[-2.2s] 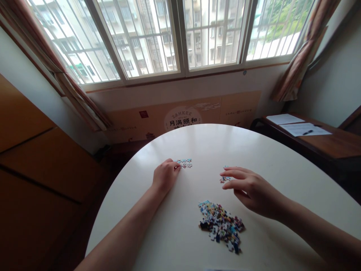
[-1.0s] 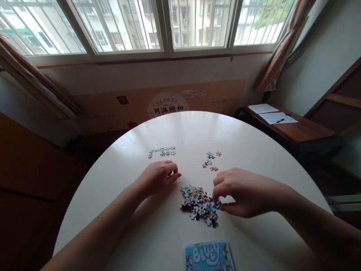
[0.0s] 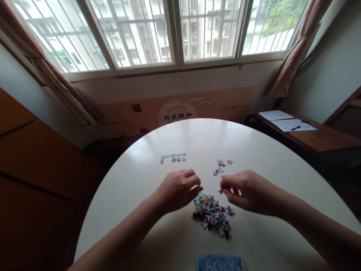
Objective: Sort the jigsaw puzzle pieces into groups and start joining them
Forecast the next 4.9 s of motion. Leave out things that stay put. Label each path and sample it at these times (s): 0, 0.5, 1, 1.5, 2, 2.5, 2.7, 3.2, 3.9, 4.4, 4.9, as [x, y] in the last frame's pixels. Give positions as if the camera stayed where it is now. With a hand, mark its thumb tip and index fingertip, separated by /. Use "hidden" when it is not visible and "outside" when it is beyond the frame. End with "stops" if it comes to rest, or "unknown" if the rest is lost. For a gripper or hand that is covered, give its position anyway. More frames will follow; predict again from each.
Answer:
dark and white puzzle piece: [221, 191] [214, 195] [174, 171] [172, 173] hidden hidden hidden [167, 169] [167, 162] stops
left hand: [202, 188]/[197, 188] [212, 196]/[209, 197] [171, 169]/[171, 172] [171, 173]/[172, 176] [164, 170]/[166, 173] [168, 169]/[169, 172] [167, 170]/[170, 174] [165, 169]/[168, 169] [165, 162]/[168, 163] [171, 163]/[173, 164] [186, 186]/[189, 187]
right hand: [226, 192]/[226, 196] [218, 198]/[218, 199] [221, 188]/[217, 191] [222, 186]/[217, 188] [222, 186]/[217, 188] [221, 186]/[217, 189] [221, 189]/[217, 192] [221, 189]/[217, 192] [221, 189]/[217, 193] [223, 191]/[219, 195] [236, 209]/[232, 214]

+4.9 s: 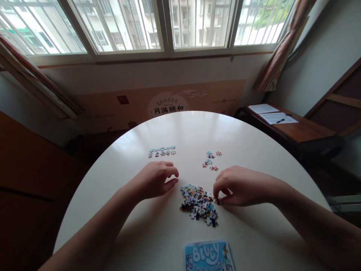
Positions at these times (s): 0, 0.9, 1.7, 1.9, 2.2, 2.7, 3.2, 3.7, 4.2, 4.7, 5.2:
pink-purple puzzle piece: [218, 201] [195, 175] [156, 170] [148, 169] [147, 169] [146, 164] [149, 163] stops
black and white puzzle piece: hidden hidden hidden hidden hidden hidden hidden hidden hidden [208, 199] [212, 182]
left hand: [175, 180]/[177, 181] [182, 177]/[192, 174] [153, 169]/[149, 174] [147, 161]/[142, 171] [139, 165]/[143, 166] [143, 166]/[147, 166] [145, 164]/[149, 165] [163, 169]/[165, 171] [174, 183]/[176, 184] stops
right hand: [223, 200]/[218, 205] [206, 179]/[194, 171] [213, 170]/[203, 170] [212, 171]/[202, 171] [212, 171]/[202, 172] [211, 172]/[202, 173] [211, 173]/[202, 173] [216, 189]/[205, 200] [215, 195]/[214, 198] [213, 199]/[211, 202] [220, 183]/[214, 184]

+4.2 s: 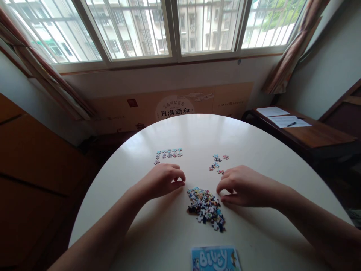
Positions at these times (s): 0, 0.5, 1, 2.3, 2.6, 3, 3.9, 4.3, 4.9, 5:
black and white puzzle piece: hidden [215, 202] [220, 185] [219, 182] [219, 182] [219, 182] [219, 182] [219, 175] stops
navy and white puzzle piece: hidden hidden hidden [235, 237] [230, 174] [230, 165] stops
left hand: [182, 184]/[183, 186] [182, 184]/[184, 187] [181, 184]/[184, 185] [182, 182]/[176, 182] stops
right hand: [223, 198]/[221, 202] [220, 203]/[218, 206] [228, 186]/[221, 187] [239, 234]/[239, 231] [233, 176]/[235, 178] [232, 184]/[231, 187] [234, 154]/[231, 154] [225, 176]/[223, 179] [229, 226]/[222, 225] [230, 226]/[224, 227]

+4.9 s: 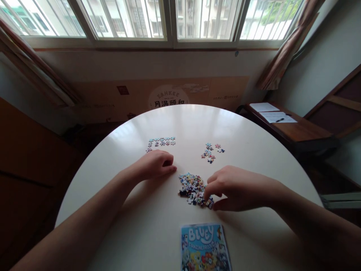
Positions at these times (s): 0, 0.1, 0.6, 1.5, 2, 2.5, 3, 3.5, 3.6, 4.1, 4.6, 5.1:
blue-purple puzzle piece: hidden hidden hidden [198, 165] [179, 157] [171, 152] [172, 151] stops
blue patterned puzzle piece: hidden hidden hidden hidden hidden hidden hidden hidden [180, 179] [178, 179] [181, 170] [180, 171]
left hand: [175, 169]/[166, 170] [174, 169]/[165, 170] [173, 170]/[165, 171] [182, 165]/[183, 166] [178, 163]/[180, 163] [168, 154]/[172, 156] [169, 151]/[173, 153] [174, 159]/[177, 160] [176, 167]/[179, 169] [172, 175]/[178, 178] [175, 169]/[179, 171] [173, 170]/[181, 174]
right hand: [216, 207]/[210, 206] [217, 207]/[211, 209] [224, 213]/[222, 217] [210, 156]/[202, 151] [212, 154]/[205, 153] [210, 157]/[204, 157] [209, 159]/[202, 158] [206, 170]/[198, 172] [204, 175]/[196, 177] stops

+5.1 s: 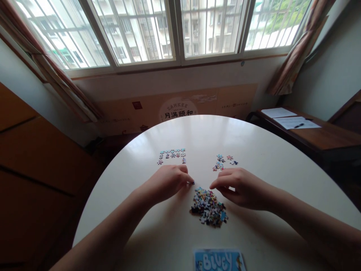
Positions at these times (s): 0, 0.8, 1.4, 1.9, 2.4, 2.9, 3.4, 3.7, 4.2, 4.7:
blue patterned puzzle piece: [192, 183] [176, 166] [177, 163] stops
left hand: [185, 182]/[193, 186] [173, 166]/[174, 168] [173, 163]/[176, 167] [175, 162]/[178, 165] [181, 164]/[183, 166] [196, 193]/[204, 191] [195, 193]/[200, 191] [196, 194]/[203, 190] [196, 193]/[201, 192] [196, 194]/[202, 192]
right hand: [219, 189]/[211, 193] [220, 188]/[211, 193] [219, 188]/[211, 193] [220, 189]/[210, 193] [219, 189]/[210, 193] [218, 194]/[205, 200] [219, 196]/[207, 201] [218, 194]/[208, 198] [218, 193]/[209, 197] [218, 196]/[205, 200]

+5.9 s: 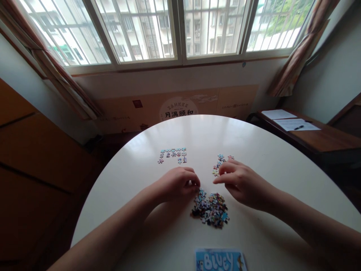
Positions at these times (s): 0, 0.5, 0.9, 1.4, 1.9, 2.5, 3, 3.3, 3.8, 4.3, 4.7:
light blue puzzle piece: [202, 193] [202, 192] [205, 185] [209, 177] [212, 175] stops
light blue and white puzzle piece: hidden hidden [202, 188] [202, 188] [195, 189] [173, 176] [171, 166] [174, 163] stops
left hand: [196, 189]/[200, 191] [195, 188]/[200, 191] [195, 189]/[201, 189] [196, 189]/[201, 190] [193, 192]/[191, 189] [169, 170]/[173, 171] [171, 166]/[174, 167] [173, 162]/[176, 165] [170, 163]/[174, 166] [172, 161]/[174, 162] [194, 193]/[200, 193]
right hand: [224, 180]/[212, 185] [219, 193]/[203, 198] [219, 187]/[206, 191] [219, 184]/[208, 185] [233, 164]/[224, 167] [244, 153]/[235, 157] [260, 137]/[252, 138] [262, 142]/[256, 138] [250, 138]/[252, 134] [250, 134]/[249, 132] [250, 133]/[248, 132]

